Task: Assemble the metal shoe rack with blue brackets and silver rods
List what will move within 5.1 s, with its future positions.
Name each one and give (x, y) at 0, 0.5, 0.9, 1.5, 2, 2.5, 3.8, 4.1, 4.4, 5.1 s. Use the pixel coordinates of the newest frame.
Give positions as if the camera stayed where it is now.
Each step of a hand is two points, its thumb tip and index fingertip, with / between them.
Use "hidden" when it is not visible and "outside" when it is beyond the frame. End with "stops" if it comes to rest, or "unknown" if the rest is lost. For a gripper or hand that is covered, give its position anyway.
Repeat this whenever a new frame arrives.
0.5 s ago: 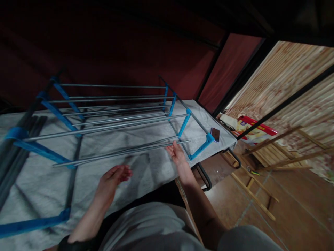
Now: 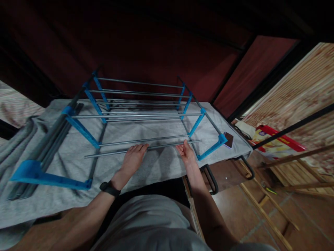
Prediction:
silver metal rod: (145, 149) (141, 150) (143, 146) (150, 143) (151, 142) (151, 142) (145, 139) (143, 139) (140, 140) (147, 137)
left hand: (144, 151)/(148, 146) (142, 152)/(142, 150) (142, 150)/(143, 147) (142, 148)/(142, 146) (144, 146)/(144, 146) (144, 145)/(145, 144) (145, 140)/(146, 140) stops
right hand: (184, 140)/(185, 144) (183, 137)/(184, 138) (182, 133)/(181, 134) (181, 130)/(181, 132) (184, 131)/(183, 131) (185, 130)/(183, 130) (192, 133)/(192, 128) (192, 132)/(192, 127) (191, 132)/(191, 128) (162, 139)/(159, 132)

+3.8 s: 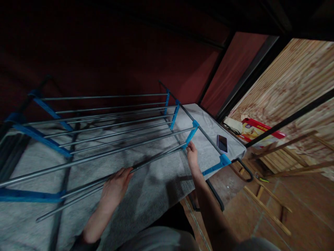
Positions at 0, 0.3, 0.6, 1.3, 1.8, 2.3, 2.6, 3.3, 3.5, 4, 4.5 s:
silver metal rod: (130, 171) (128, 171) (124, 173) (132, 170) (128, 168) (126, 165) (126, 164) (130, 164) (129, 165) (116, 168) (118, 170)
metal shoe rack with blue brackets: (130, 134) (130, 134) (130, 134) (130, 134) (130, 134) (131, 140) (131, 140) (126, 141) (125, 142) (122, 141) (119, 140)
left hand: (131, 174)/(133, 170) (131, 172)/(133, 169) (131, 172)/(134, 169) (129, 174)/(133, 171) (66, 204)/(69, 198) (30, 197)/(17, 191) (33, 194)/(17, 194) (3, 207)/(18, 196) (2, 207)/(17, 198) unknown
right hand: (187, 148)/(186, 142) (186, 148)/(186, 141) (186, 148)/(185, 143) (153, 167)/(148, 159) (151, 163)/(144, 161) (150, 162)/(144, 159) (151, 161)/(144, 158) (152, 161)/(144, 158) (151, 161)/(144, 158) (111, 174)/(106, 168) (110, 178)/(112, 174)

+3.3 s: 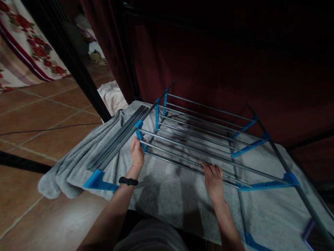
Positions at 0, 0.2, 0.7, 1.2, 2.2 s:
silver metal rod: (188, 160) (187, 160) (181, 156) (181, 159) (185, 160)
right hand: (206, 172)/(200, 165) (206, 172)/(201, 165) (178, 159)/(176, 152) (176, 161)/(175, 159) (178, 159)/(175, 155)

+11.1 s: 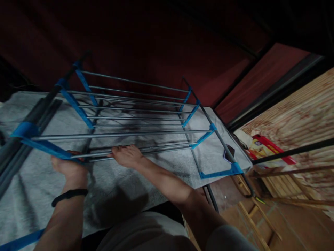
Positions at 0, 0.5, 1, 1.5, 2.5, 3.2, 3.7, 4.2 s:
silver metal rod: (138, 149) (139, 149) (144, 149) (144, 153) (145, 152) (142, 151) stops
right hand: (107, 156)/(114, 154) (105, 157)/(114, 155) (137, 153)/(138, 151) (138, 152)/(140, 152) (149, 150)/(147, 148) (193, 153)/(195, 148) (191, 150)/(192, 148) (191, 150)/(192, 148)

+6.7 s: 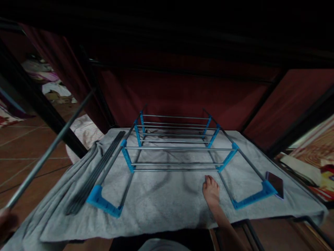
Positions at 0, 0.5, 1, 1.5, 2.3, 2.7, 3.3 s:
silver metal rod: hidden hidden (169, 201) (171, 182) (167, 184) (174, 186) (178, 184)
right hand: (207, 184)/(206, 177) (206, 181)/(204, 176) (214, 180)/(215, 175) (219, 176)/(219, 176) (216, 179)/(216, 181) (209, 182)/(209, 183) (193, 185)/(194, 182)

